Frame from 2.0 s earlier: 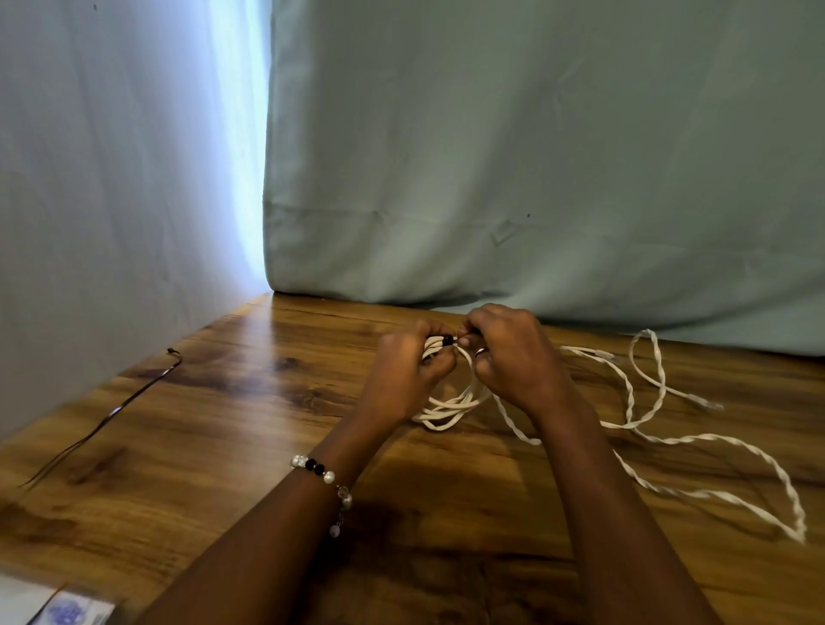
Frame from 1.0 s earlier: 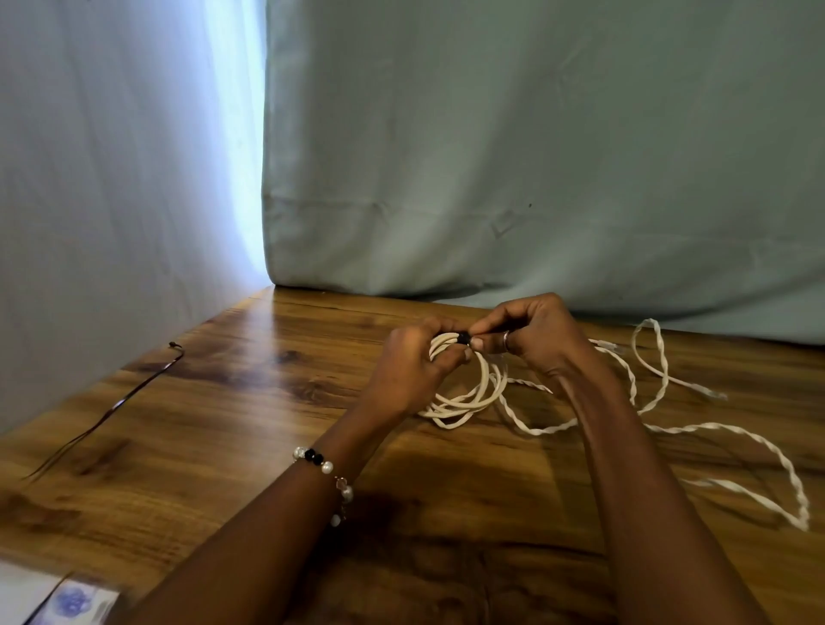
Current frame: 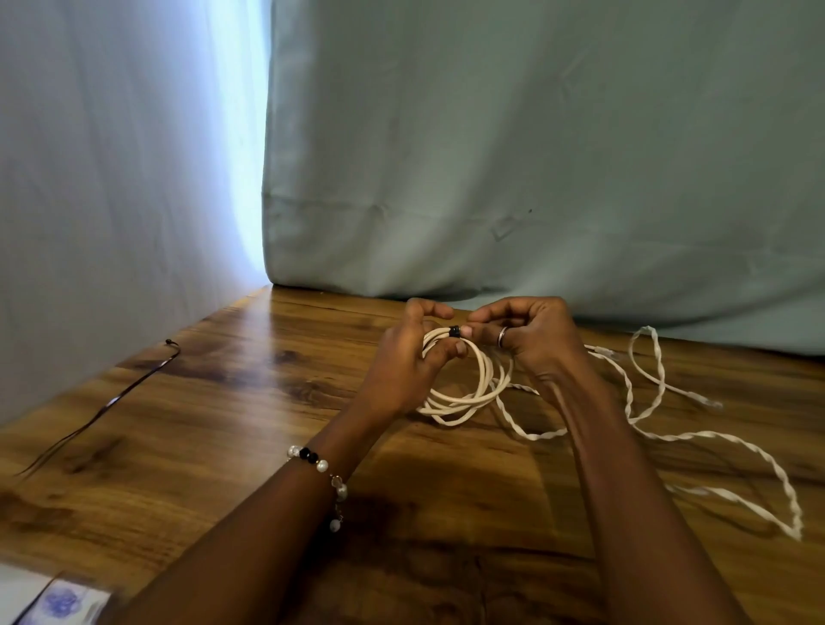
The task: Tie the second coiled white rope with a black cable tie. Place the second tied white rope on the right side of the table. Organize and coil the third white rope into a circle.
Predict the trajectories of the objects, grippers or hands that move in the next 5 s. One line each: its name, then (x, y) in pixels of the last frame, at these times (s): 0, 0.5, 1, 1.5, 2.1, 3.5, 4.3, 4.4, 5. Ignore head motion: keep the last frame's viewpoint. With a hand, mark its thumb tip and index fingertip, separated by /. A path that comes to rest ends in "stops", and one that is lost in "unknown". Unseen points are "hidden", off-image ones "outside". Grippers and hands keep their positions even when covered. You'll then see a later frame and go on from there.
smooth white cable coil with black tie: (462, 376) (465, 380) (478, 375) (795, 453) outside outside stops
twisted white cable: (655, 432) (655, 432) (655, 432) (655, 432) (655, 432) (573, 400) (610, 362) (594, 388) (624, 346)
left hand: (463, 339)/(452, 311) (471, 349)/(459, 317) (476, 344)/(461, 303) (646, 379)/(646, 342) outside (529, 415)/(533, 420) (516, 349)/(504, 357) (521, 356)/(511, 360) (492, 375)/(486, 379)
right hand: (461, 332)/(470, 319) (467, 338)/(470, 317) (476, 346)/(475, 307) (697, 369)/(708, 310) outside (601, 454)/(607, 436) (656, 372)/(695, 309) (587, 403)/(648, 301) (819, 353)/(779, 356)

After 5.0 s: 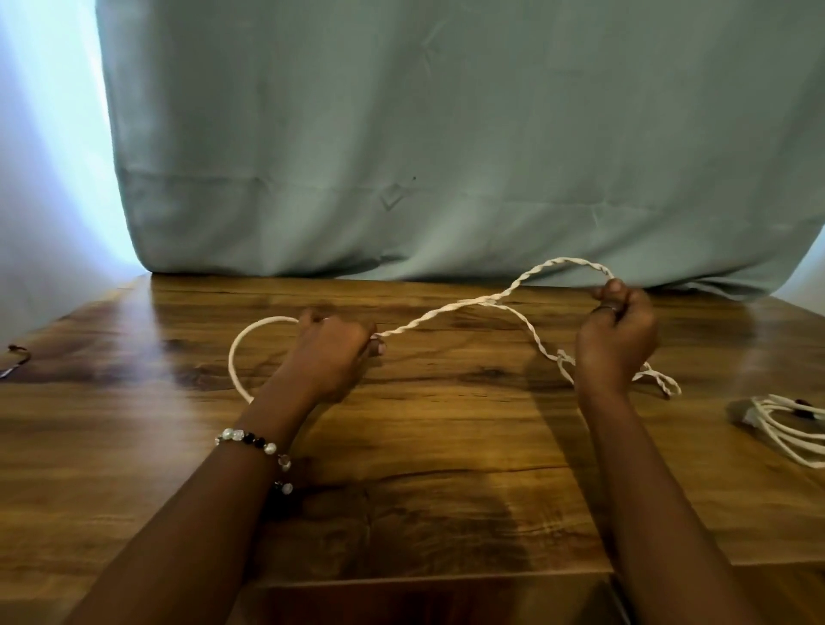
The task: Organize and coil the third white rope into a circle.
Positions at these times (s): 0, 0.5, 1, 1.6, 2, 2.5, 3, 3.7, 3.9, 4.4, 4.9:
twisted white cable: (503, 296) (563, 301) (588, 300) (597, 338) (568, 334) (583, 358) (553, 367) (499, 335) (496, 315) (449, 356) (430, 338)
left hand: (380, 334)/(377, 339) (384, 346)/(386, 344) (422, 347)/(427, 353) (419, 387)/(448, 369) (369, 267)/(401, 270) (428, 325)/(441, 365) (395, 286)/(439, 302) (350, 279)/(359, 285) (382, 304)/(391, 309) (445, 343)/(481, 356) (395, 278)/(444, 305)
right hand: (617, 280)/(596, 286) (420, 351)/(413, 327) (497, 317)/(494, 315) (523, 306)/(517, 306) (424, 385)/(415, 372) (433, 338)/(437, 329) (452, 353)/(442, 319) (416, 390)/(383, 374) (430, 361)/(406, 344) (467, 325)/(456, 321) (447, 353)/(443, 307)

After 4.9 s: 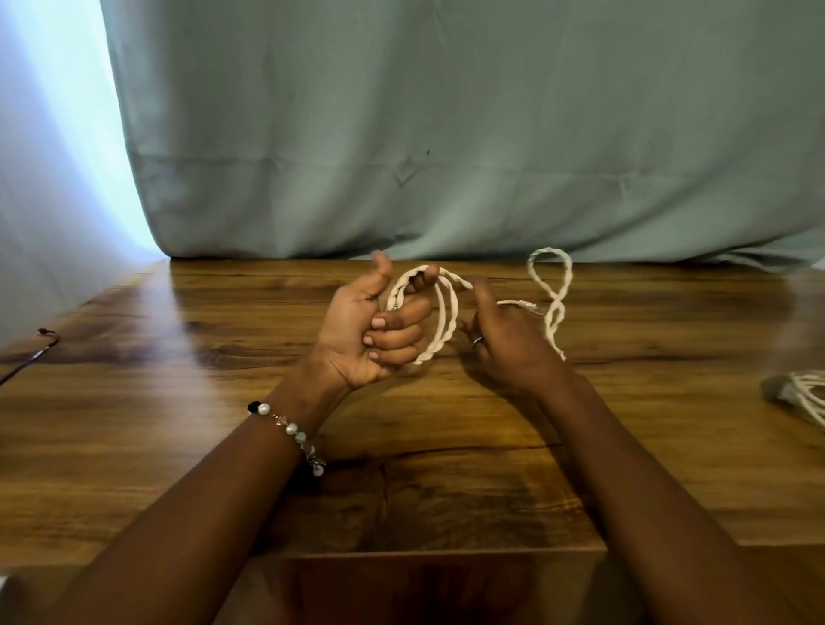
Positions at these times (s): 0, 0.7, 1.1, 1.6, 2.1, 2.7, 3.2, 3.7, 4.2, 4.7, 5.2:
twisted white cable: (445, 313) (424, 321) (445, 331) (445, 350) (388, 316) (450, 334) (416, 304) (390, 282) (339, 259) (387, 316) (435, 349)
left hand: (408, 251)/(458, 279) (409, 280)/(395, 254) (418, 306)/(415, 309) (414, 287)/(432, 310) (364, 264)/(345, 273) (450, 303)/(465, 334) (406, 253)/(419, 269) (359, 228)/(389, 239) (304, 214)/(336, 213) (392, 262)/(408, 278) (437, 287)/(472, 345)
right hand: (463, 329)/(458, 283) (426, 355)/(434, 350) (446, 338)/(462, 326) (462, 362)/(448, 335) (482, 324)/(439, 290) (500, 270)/(495, 282) (455, 356)/(438, 317) (449, 329)/(435, 292) (459, 338)/(470, 357) (417, 360)/(393, 353) (459, 308)/(465, 296)

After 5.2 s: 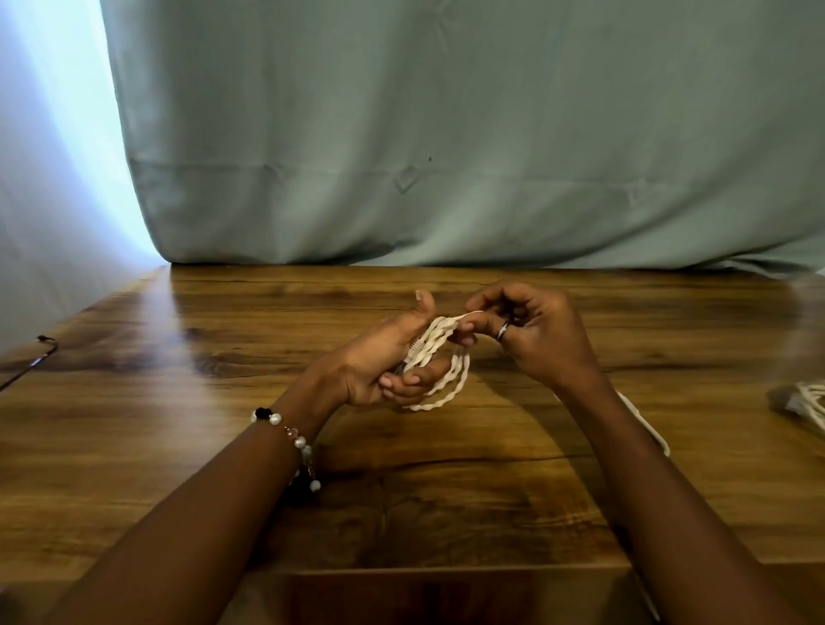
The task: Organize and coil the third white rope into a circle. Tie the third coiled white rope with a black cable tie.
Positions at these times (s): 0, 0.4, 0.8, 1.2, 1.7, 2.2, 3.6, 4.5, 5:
twisted white cable: (436, 358) (439, 345) (458, 337) (373, 291) (356, 306) (426, 351) (398, 334) (246, 348) (240, 352)
long black cable tie: (30, 366) (30, 366) (30, 366) (30, 366) (30, 366) (30, 366) (30, 366) (14, 345) (80, 347)
left hand: (438, 296)/(473, 354) (442, 303)/(441, 326) (438, 276)/(433, 317) (330, 242)/(338, 267) (330, 245)/(353, 269) (444, 307)/(451, 358) (391, 254)/(378, 307) (35, 354)/(12, 367) (79, 357)/(55, 359)
right hand: (460, 316)/(466, 304) (454, 315)/(442, 291) (459, 301)/(449, 293) (477, 349)/(451, 306) (416, 376)/(390, 343) (435, 329)/(446, 309) (422, 304)/(400, 280) (253, 299)/(242, 312) (244, 298)/(238, 316)

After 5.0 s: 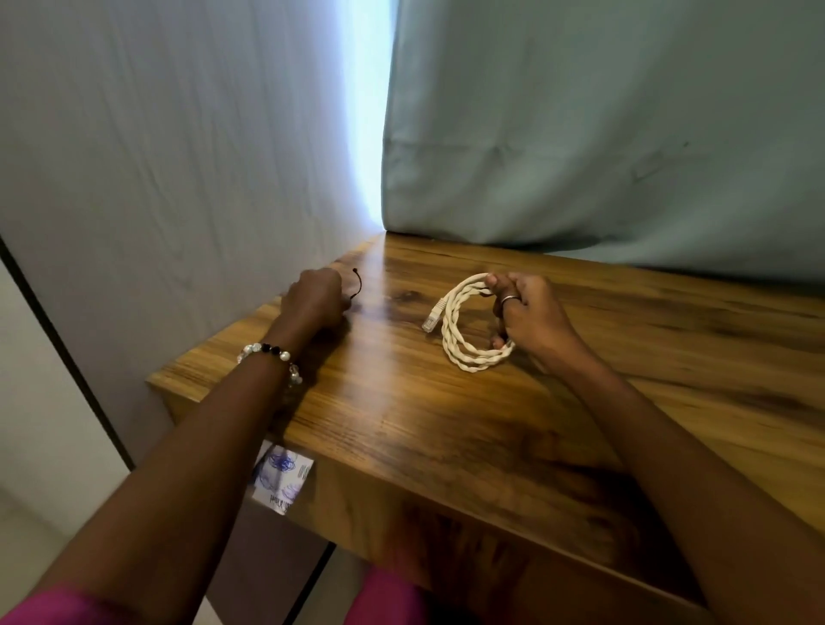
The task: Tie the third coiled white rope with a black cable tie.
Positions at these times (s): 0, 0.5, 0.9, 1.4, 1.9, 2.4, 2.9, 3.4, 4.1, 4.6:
twisted white cable: (473, 322) (563, 299) (644, 305) (632, 307) (630, 301) (633, 312) (630, 306) (646, 313) (626, 332) (628, 337)
long black cable tie: (352, 291) (469, 310) (659, 293) (655, 291) (598, 396) (611, 371) (625, 346) (640, 319) (618, 255) (644, 303)
left hand: (343, 299)/(327, 296) (511, 255)/(503, 264) (621, 281)/(616, 281) (610, 282)/(597, 274) (628, 287)/(592, 254) (641, 293)/(606, 253) (636, 297)/(605, 256) (628, 273)/(643, 262) (581, 222)/(604, 225) (625, 260)/(642, 282)
right hand: (486, 273)/(478, 289) (592, 254)/(580, 266) (679, 260)/(662, 272) (654, 271)/(648, 256) (653, 278)/(648, 241) (647, 272)/(631, 269) (650, 285)/(634, 260) (667, 289)/(649, 271) (649, 304)/(624, 280) (646, 301)/(621, 274)

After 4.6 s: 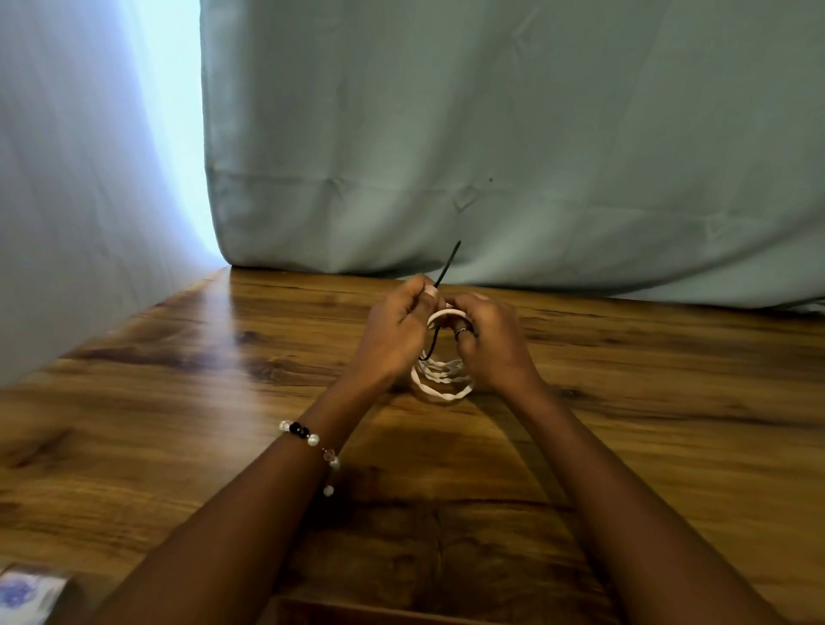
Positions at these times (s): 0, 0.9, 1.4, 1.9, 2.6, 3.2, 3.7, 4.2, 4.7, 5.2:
twisted white cable: (443, 357) (432, 367) (429, 371) (443, 380) (433, 383) (437, 386) (452, 388) (442, 390) (436, 394) (430, 394)
long black cable tie: (433, 329) (430, 272) (434, 349) (447, 357) (442, 368) (446, 376) (447, 393) (443, 396) (436, 399) (431, 404)
left hand: (430, 286)/(444, 306) (417, 280)/(424, 300) (425, 286)/(435, 313) (450, 296)/(453, 324) (454, 278)/(447, 334) (446, 280)/(454, 338) (470, 298)/(465, 322) (474, 311)/(476, 335) (477, 320)/(475, 344) (487, 324)/(485, 341)
right hand: (456, 322)/(434, 298) (442, 307)/(434, 294) (480, 284)/(476, 284) (471, 284)/(464, 275) (459, 319)/(446, 305) (464, 304)/(455, 294) (465, 308)/(460, 294) (476, 319)/(468, 297) (473, 328)/(466, 310) (473, 324)/(465, 315)

